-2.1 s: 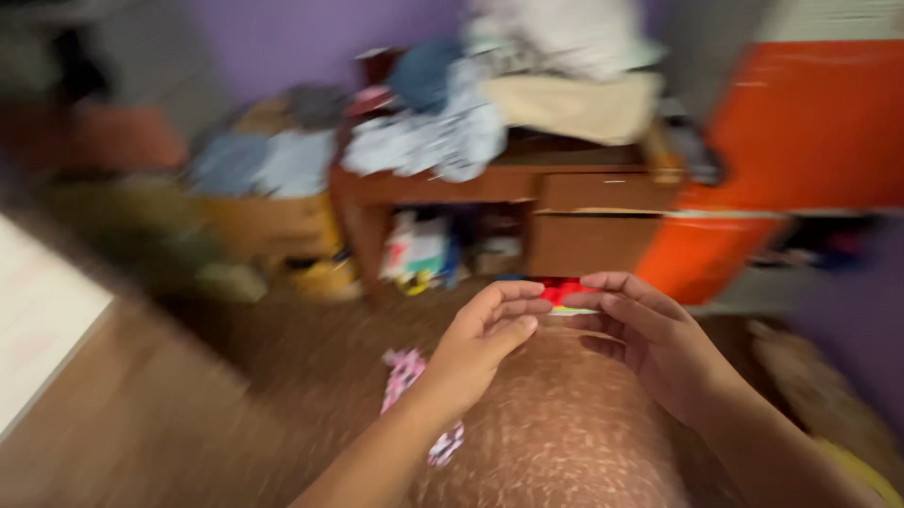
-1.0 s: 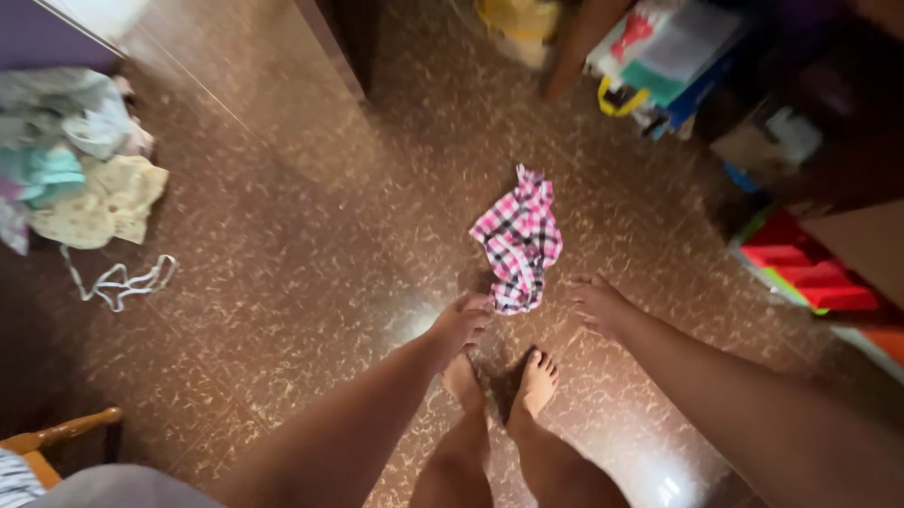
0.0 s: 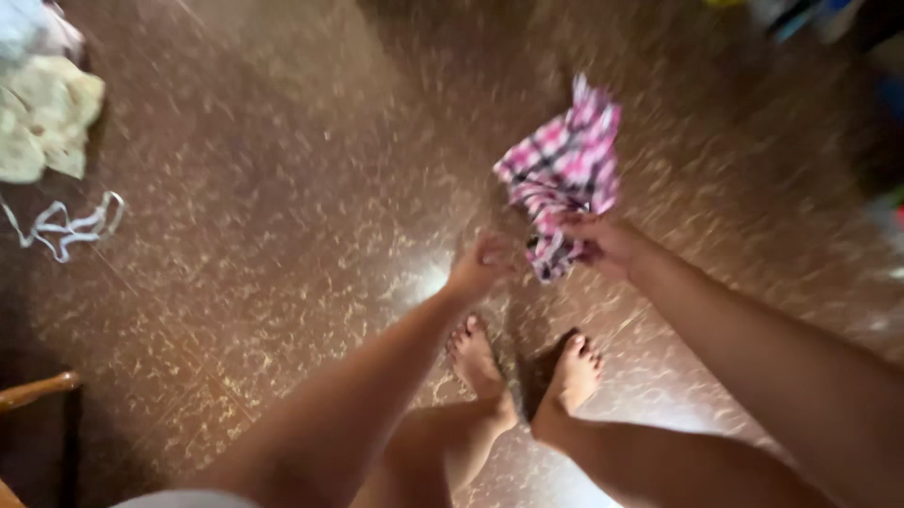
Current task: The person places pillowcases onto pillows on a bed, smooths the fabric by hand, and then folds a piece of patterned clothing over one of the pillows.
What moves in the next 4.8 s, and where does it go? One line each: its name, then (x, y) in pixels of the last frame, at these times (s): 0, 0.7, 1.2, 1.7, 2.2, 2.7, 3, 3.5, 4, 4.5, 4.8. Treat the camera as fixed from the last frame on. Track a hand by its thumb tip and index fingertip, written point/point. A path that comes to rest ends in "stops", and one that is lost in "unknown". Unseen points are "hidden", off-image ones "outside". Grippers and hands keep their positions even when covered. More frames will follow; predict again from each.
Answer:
pink and black plaid pillowcase: (568, 176) hidden hidden outside outside outside outside outside outside outside outside
left hand: (514, 270)/(503, 236) outside unknown

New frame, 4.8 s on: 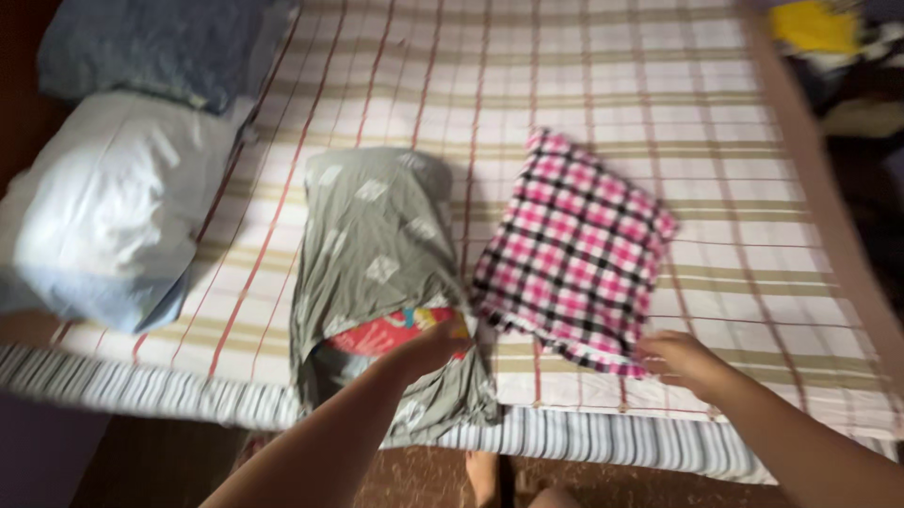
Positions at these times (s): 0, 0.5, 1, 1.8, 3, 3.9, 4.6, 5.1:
red princess-print pillow: (388, 333) (388, 333) (396, 302) (462, 273) (517, 380) (546, 307) (615, 371) (615, 421)
grey-green patterned pillowcase: (381, 268) (381, 268) (381, 268) (402, 217) (396, 284) (340, 349) (424, 354) (432, 348)
left hand: (465, 340)/(460, 324) (385, 338)/(365, 335) (388, 327)/(382, 338) (364, 300)/(398, 293) (361, 359)/(422, 346) (292, 414)/(313, 404) (429, 385)/(460, 382) (381, 409)/(374, 399)
right hand: (641, 341)/(636, 346) (445, 321)/(447, 321) (428, 289)/(427, 288) (531, 213)/(514, 233) (496, 359)/(476, 331) (627, 235)/(617, 231) (503, 416)/(484, 355) (510, 440)/(481, 427)

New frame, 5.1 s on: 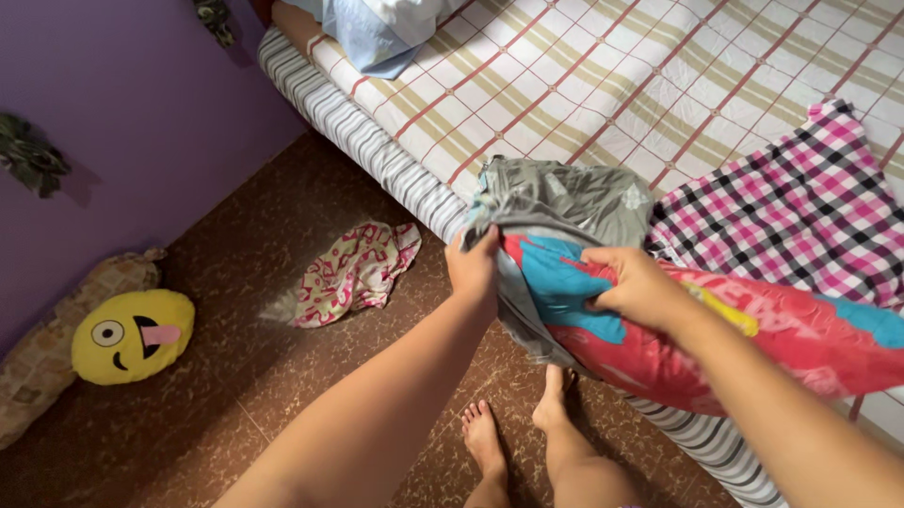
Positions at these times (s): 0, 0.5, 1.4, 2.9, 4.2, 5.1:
red princess-print pillow: (706, 327) (602, 279) (594, 206) (629, 125) (655, 237) (829, 359)
grey-green patterned pillowcase: (558, 219) (427, 302) (435, 252) (484, 75) (470, 39) (470, 39)
left hand: (496, 228)/(491, 222) (394, 257)/(422, 263) (438, 240)/(442, 235) (398, 9)/(406, 24) (593, 199)/(570, 212) (749, 241)/(732, 243)
right hand: (587, 306)/(571, 281) (602, 267)/(577, 222) (623, 163)/(656, 140) (525, 8)/(511, 8) (727, 286)/(738, 284) (863, 460)/(881, 466)

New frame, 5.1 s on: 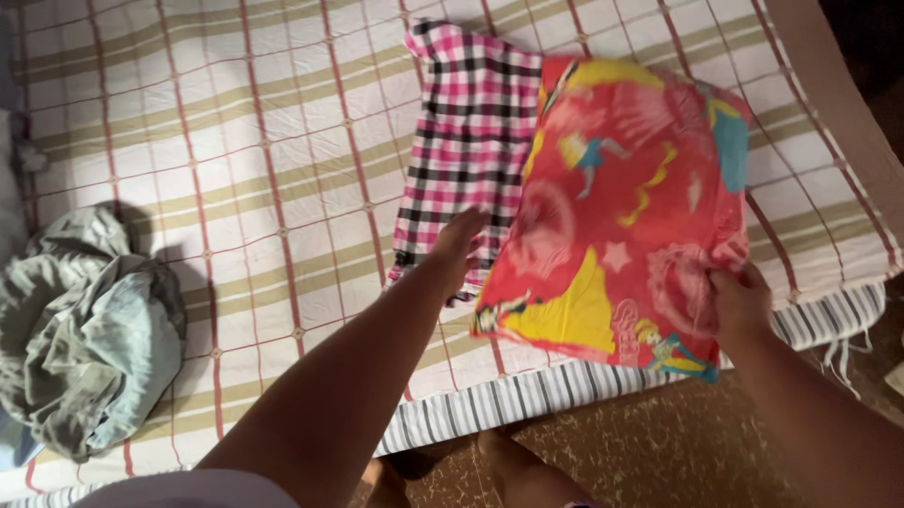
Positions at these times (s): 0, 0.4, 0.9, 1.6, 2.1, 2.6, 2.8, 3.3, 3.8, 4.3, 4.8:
pink and black plaid pillowcase: (469, 155) (469, 155) (446, 175) (422, 184) (398, 141) (249, 140) (189, 151) (124, 247) (184, 185) (194, 191) (181, 156)
red princess-print pillow: (621, 219) (541, 265) stops
left hand: (480, 218)/(478, 214) (404, 276)/(391, 278) (412, 272)/(410, 276) (410, 278)/(394, 256) (370, 203)/(381, 216) (109, 169)/(115, 154) (175, 186)/(188, 165) (134, 197)/(129, 136) (49, 125)/(82, 85) (67, 56)/(125, 73) outside
right hand: (713, 265)/(725, 252) (557, 263)/(553, 230) (506, 314)/(501, 284) (491, 309)/(484, 301) (492, 209)/(485, 216) (443, 145)/(451, 145) (315, 184)/(310, 169) (245, 197)/(255, 194) (278, 47)/(272, 74) (295, 139)/(278, 68) (314, 41)/(319, 33)

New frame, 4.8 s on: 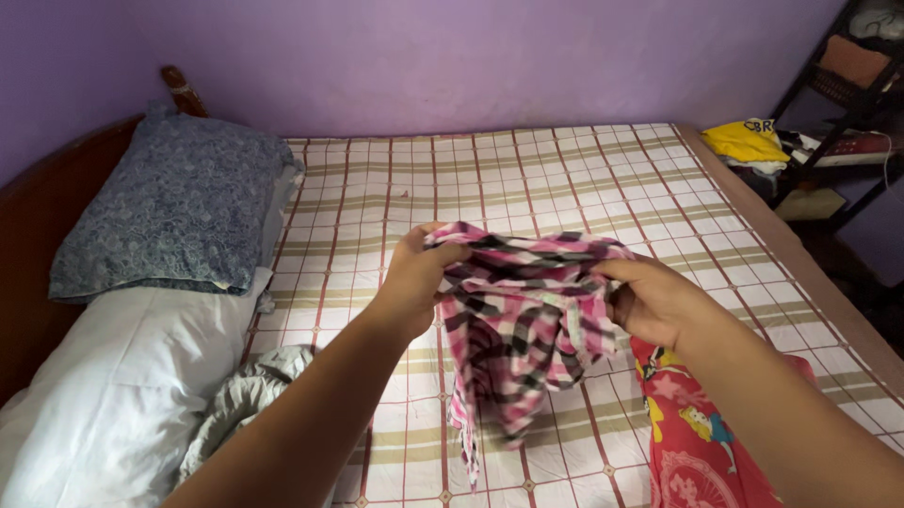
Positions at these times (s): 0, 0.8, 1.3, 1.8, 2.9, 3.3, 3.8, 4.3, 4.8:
pink and black plaid pillowcase: (523, 317) (532, 298) (551, 301) (552, 311) (548, 331) (565, 361) (650, 382) (724, 386) (749, 368)
left hand: (467, 249)/(457, 229) (479, 212)/(510, 220) (490, 219)/(533, 240) (500, 276)/(525, 281) (504, 328)/(490, 297) (536, 323)/(554, 324) (616, 387)/(584, 318) (737, 359)/(742, 350) (667, 351)/(669, 342)
right hand: (594, 266)/(592, 262) (593, 280)/(580, 284) (670, 211)/(594, 223) (592, 298)/(575, 276) (613, 284)/(590, 281) (601, 353)/(610, 301) (701, 309)/(668, 311) (739, 338)/(719, 327) (814, 343)/(750, 323)

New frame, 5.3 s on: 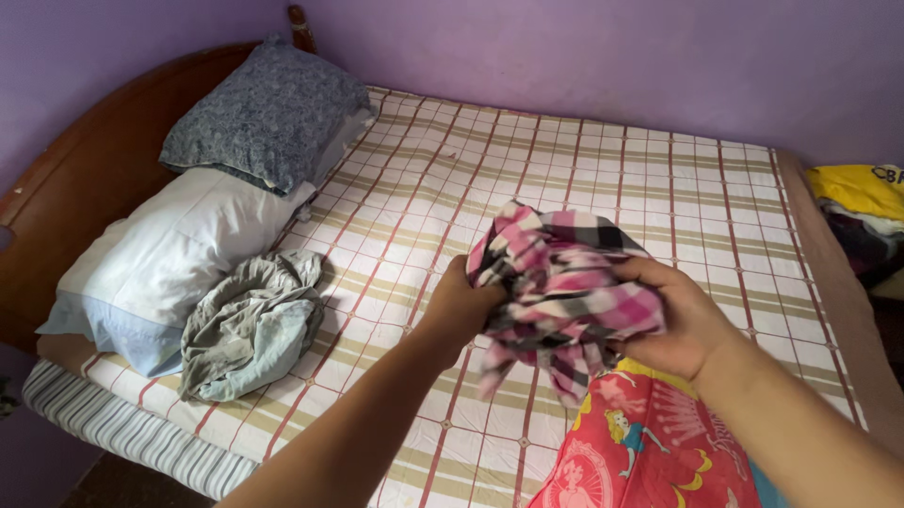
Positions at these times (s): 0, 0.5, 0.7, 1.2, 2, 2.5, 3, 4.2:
pink and black plaid pillowcase: (562, 296) (573, 286) (555, 294) (563, 282) (495, 284) (495, 293) (493, 298) (546, 294)
left hand: (501, 292)/(487, 266) (512, 280)/(569, 273) (511, 263)/(554, 270) (509, 274)/(522, 267) (471, 253)/(527, 267) (458, 250)/(479, 258) (483, 284)/(512, 289) (348, 257)/(365, 260)
right hand: (623, 268)/(600, 265) (607, 282)/(596, 259) (597, 277)/(586, 269) (616, 252)/(574, 253) (559, 299)/(559, 254) (529, 354)/(541, 330) (547, 283)/(528, 263) (703, 207)/(692, 214)

